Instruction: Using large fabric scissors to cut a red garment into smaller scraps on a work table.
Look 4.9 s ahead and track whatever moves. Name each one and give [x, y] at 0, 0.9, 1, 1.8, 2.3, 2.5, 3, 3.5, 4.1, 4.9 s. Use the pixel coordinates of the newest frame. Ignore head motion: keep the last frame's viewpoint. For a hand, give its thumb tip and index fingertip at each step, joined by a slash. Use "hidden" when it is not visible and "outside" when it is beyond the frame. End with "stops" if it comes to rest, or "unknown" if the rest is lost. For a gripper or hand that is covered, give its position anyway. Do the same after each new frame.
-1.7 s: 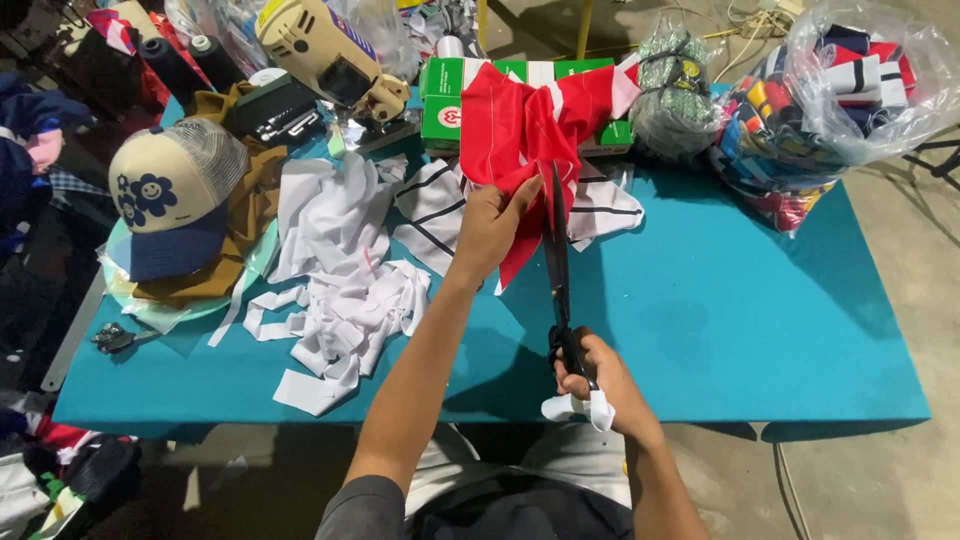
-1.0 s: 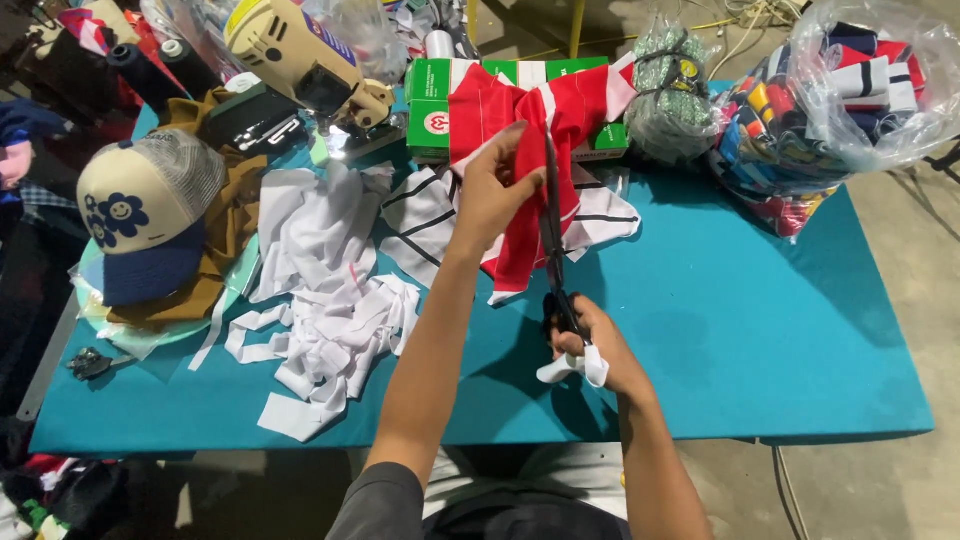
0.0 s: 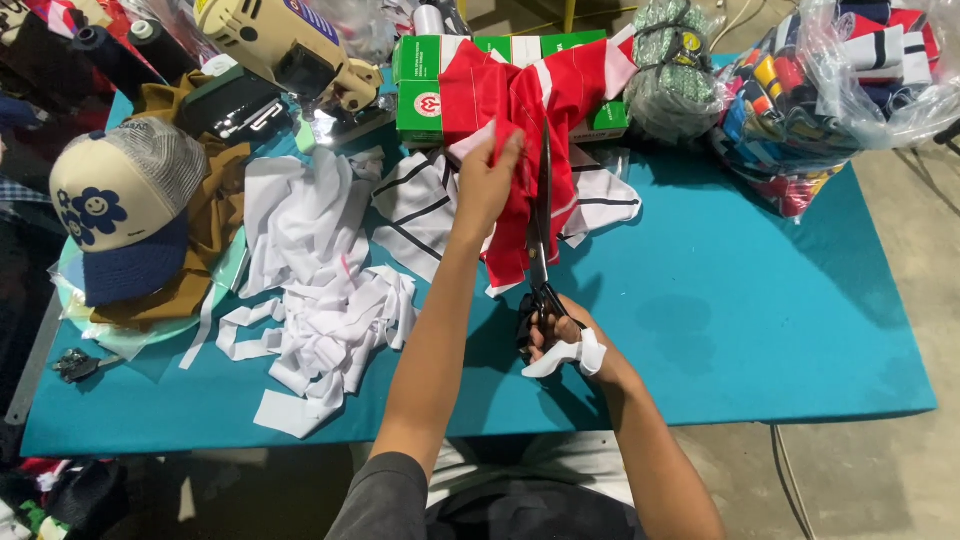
red garment with white stripes: [523, 135] [520, 128] [519, 128] [519, 132] [520, 133] [530, 134] [536, 136] [532, 136] [540, 137] [560, 143]
large black fabric scissors: [540, 261] [540, 256] [540, 256] [540, 261] [540, 262] [548, 263] [550, 261] [546, 260] [552, 263] [568, 260]
left hand: [529, 136]/[528, 142] [472, 141]/[479, 110] [470, 140]/[477, 111] [474, 139]/[486, 111] [479, 142]/[486, 110] [498, 141]/[502, 101] [505, 151]/[513, 113] [497, 152]/[506, 113] [513, 163]/[519, 122] [538, 164]/[550, 113]
right hand: [552, 319]/[522, 323] [534, 352]/[539, 327] [536, 353]/[541, 333] [536, 350]/[542, 331] [532, 351]/[539, 331] [541, 357]/[535, 333] [537, 342]/[542, 328] [529, 336]/[540, 324] [535, 353]/[535, 331] [545, 336]/[544, 319]

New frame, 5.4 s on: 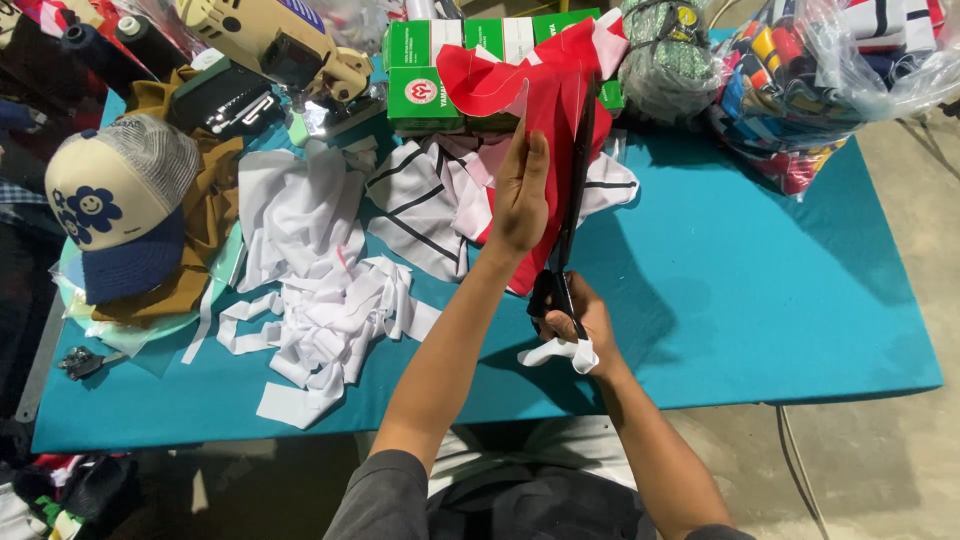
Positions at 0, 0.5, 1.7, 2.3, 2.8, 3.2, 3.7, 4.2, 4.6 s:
red garment with white stripes: [555, 117] [555, 118] [538, 128] [552, 155] [549, 156] [539, 158] [541, 152] [550, 134] [542, 125]
large black fabric scissors: [566, 240] [566, 242] [572, 299] [601, 307] [596, 365] [567, 376] [571, 311] [540, 233] [545, 233]
left hand: [527, 146]/[535, 97] [530, 149]/[536, 101] [551, 67]/[534, 107] [508, 165]/[512, 164] [516, 192]/[504, 231] [520, 207]/[515, 236] [529, 140]/[527, 208] [536, 136]/[504, 140] [503, 106]/[507, 131]
right hand: [541, 311]/[546, 305] [544, 313]/[548, 308] [618, 373]/[567, 361] [652, 377]/[582, 367] [649, 455]/[599, 421] [603, 468]/[583, 453] [581, 418]/[569, 380] [542, 314]/[540, 307] [553, 311]/[539, 299]

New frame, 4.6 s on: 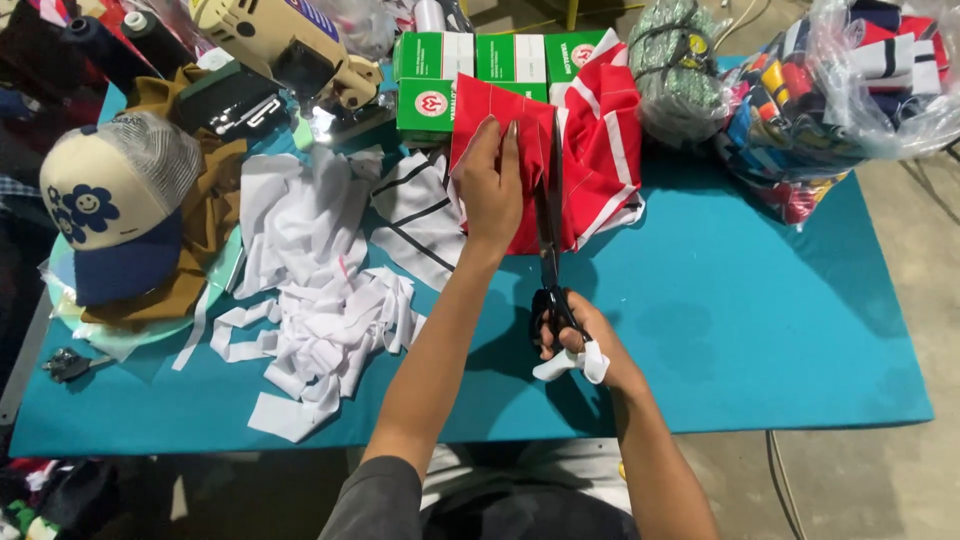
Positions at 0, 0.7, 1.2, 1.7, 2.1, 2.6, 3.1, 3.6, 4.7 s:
large black fabric scissors: [549, 255] [570, 254] [548, 260] [553, 258] [557, 256] [566, 256] [539, 266] stops
left hand: [514, 129]/[516, 153] [576, 150]/[575, 146] [511, 128]/[522, 163] [511, 131]/[540, 138] [514, 131]/[544, 129] [533, 153]/[558, 155] [501, 126]/[513, 129] [486, 129]/[505, 119] [481, 124]/[504, 120]
right hand: [554, 335]/[539, 320] [566, 337]/[541, 312] [562, 347]/[536, 321] [557, 348]/[545, 328] [560, 350]/[547, 321] [556, 351]/[542, 335] [553, 360]/[537, 357] [553, 363]/[535, 366] [536, 353]/[547, 338]

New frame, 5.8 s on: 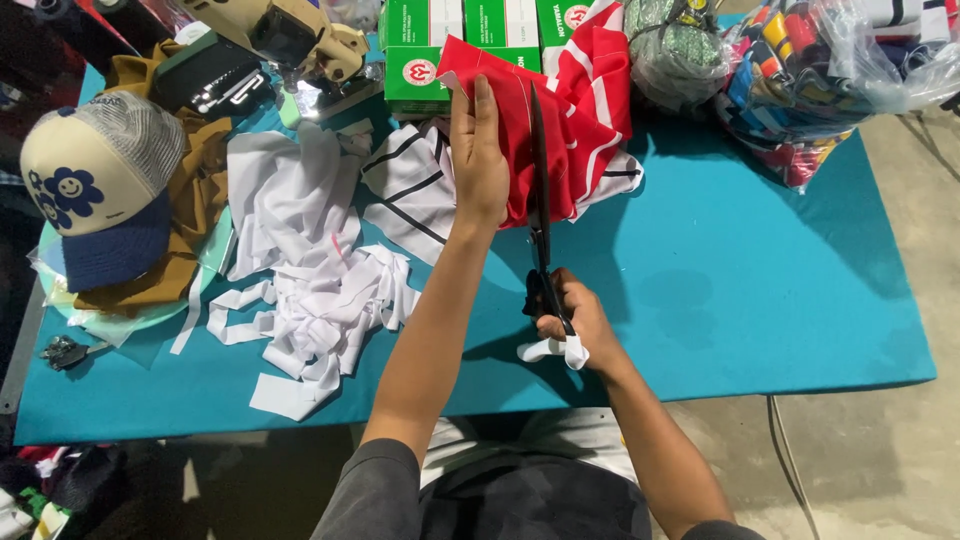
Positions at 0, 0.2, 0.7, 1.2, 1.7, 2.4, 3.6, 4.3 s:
large black fabric scissors: [542, 235] [548, 236] [553, 233] [552, 232] [561, 234] [562, 234] [561, 232] [554, 278]
left hand: [481, 91]/[470, 63] [498, 96]/[503, 71] [514, 106]/[490, 79] [510, 103]/[484, 80] [530, 104]/[549, 89] [531, 111]/[530, 82] [529, 124]/[511, 88] [519, 111]/[517, 97]
right hand: [538, 320]/[549, 315] [551, 328]/[543, 333] [545, 323]/[549, 297] [541, 319]/[547, 296] [549, 320]/[551, 297] [551, 319]/[550, 296] [543, 310]/[553, 301] [579, 356]/[551, 345]

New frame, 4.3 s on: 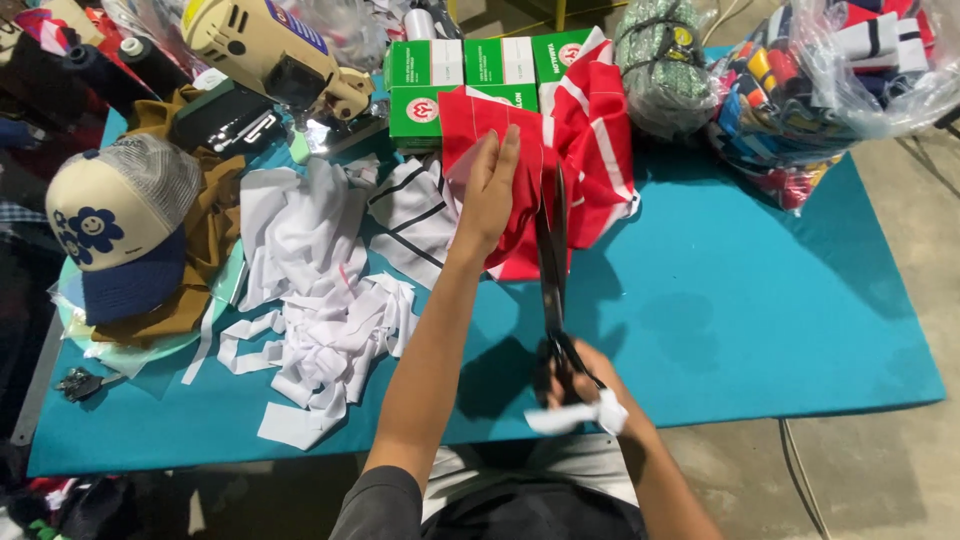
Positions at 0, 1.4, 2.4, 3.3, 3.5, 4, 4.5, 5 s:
red garment with white stripes: [543, 153] [533, 166] [529, 157] [525, 146] [527, 143] [531, 145] [533, 142] [538, 139]
large black fabric scissors: [554, 303] [596, 305] [568, 335] [551, 249] [554, 248] stops
left hand: [514, 145]/[513, 132] [538, 181]/[543, 188] [526, 149]/[529, 146] [513, 143]/[527, 116] [522, 145]/[535, 117] [521, 147]/[536, 119] [519, 140]/[541, 118] [534, 152]/[552, 132]
right hand: [579, 380]/[553, 368] [611, 368]/[577, 376] [604, 436]/[570, 414] [556, 347]/[541, 317] [558, 346]/[546, 317] [552, 348]/[549, 322] [545, 334]/[547, 325] [553, 344]/[548, 321]

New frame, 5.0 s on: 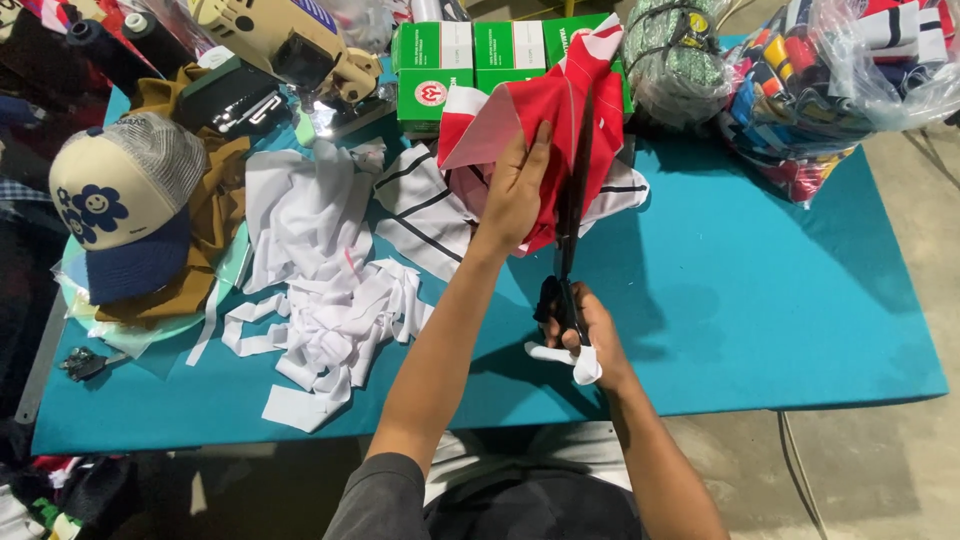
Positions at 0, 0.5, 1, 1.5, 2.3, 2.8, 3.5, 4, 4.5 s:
red garment with white stripes: [549, 126] [553, 126] [550, 124] [533, 142] [545, 157] [537, 155] [543, 169] [550, 166] [551, 166]
large black fabric scissors: [567, 241] [574, 240] [573, 240] [571, 302] [588, 305] [584, 312] [589, 320] [577, 376] [558, 347]
left hand: [544, 139]/[563, 118] [545, 134]/[567, 109] [547, 135]/[563, 105] [499, 123]/[498, 115] [552, 188]/[543, 191] [485, 175]/[497, 192] [506, 179]/[517, 183] [528, 178]/[528, 164] [530, 183]/[529, 185]
right hand: [559, 334]/[553, 311] [564, 325]/[557, 307] [563, 324]/[557, 310] [607, 385]/[566, 374] [626, 374]/[577, 368] [625, 383]/[577, 389] [623, 403]/[577, 392] [625, 477]/[578, 451] [586, 443]/[551, 416]

